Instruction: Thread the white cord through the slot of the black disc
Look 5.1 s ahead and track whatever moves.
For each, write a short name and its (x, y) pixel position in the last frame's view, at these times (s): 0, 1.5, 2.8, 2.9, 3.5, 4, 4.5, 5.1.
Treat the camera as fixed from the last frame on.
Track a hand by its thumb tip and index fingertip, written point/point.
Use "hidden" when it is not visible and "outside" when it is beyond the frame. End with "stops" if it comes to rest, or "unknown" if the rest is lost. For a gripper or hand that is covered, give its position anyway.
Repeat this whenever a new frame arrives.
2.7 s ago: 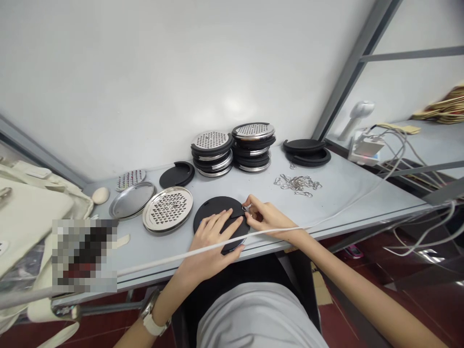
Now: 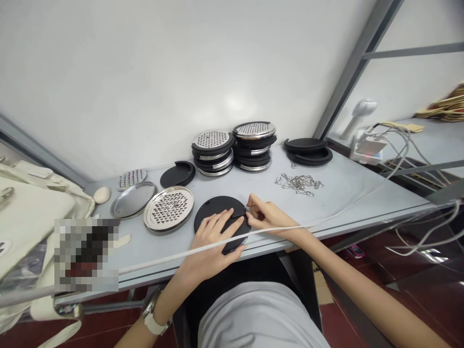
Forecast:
right hand: (248, 216)/(251, 213) (248, 216)/(252, 214) (249, 216)/(248, 211) (249, 216)/(248, 211) (249, 216)/(246, 210) stops

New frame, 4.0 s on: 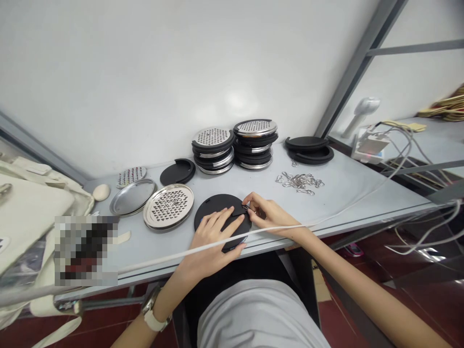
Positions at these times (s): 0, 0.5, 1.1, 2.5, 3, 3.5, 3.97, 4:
small metal hook clip: (246, 206) (247, 204) (246, 206) (248, 201) (255, 197) (247, 203) (248, 199) (248, 199)
right hand: (250, 213)/(244, 207) (248, 209)/(243, 204) (249, 213)/(244, 207) (249, 204)/(248, 201) (257, 194)/(253, 197) (247, 204)/(251, 208) (251, 200)/(251, 204) (250, 201)/(252, 205)

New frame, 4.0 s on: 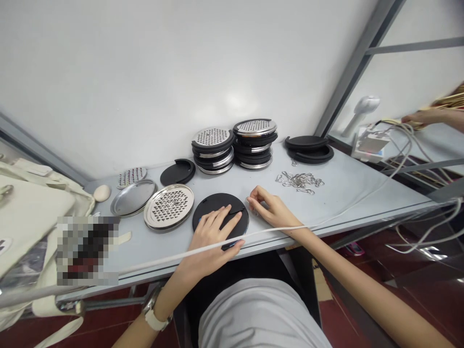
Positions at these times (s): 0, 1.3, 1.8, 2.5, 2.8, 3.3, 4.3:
right hand: (250, 200)/(252, 205) (250, 202)/(247, 204) (248, 205)/(243, 203) (248, 209)/(236, 200) (247, 212)/(236, 200) (246, 212)/(241, 205) (249, 204)/(244, 205)

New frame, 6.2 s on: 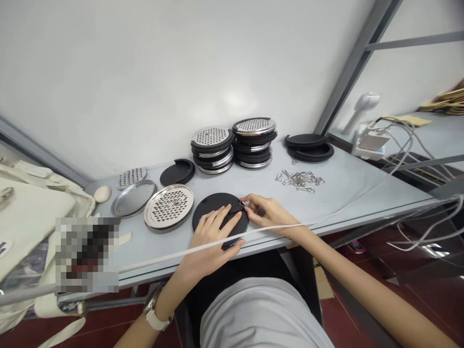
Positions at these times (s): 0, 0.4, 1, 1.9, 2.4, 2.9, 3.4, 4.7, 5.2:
right hand: (246, 210)/(240, 203) (246, 210)/(240, 204) (247, 211)/(246, 209) (248, 210)/(245, 209) (248, 212)/(246, 209) (248, 210)/(246, 208) (249, 208)/(245, 205) (249, 212)/(261, 217) (247, 206)/(255, 216)

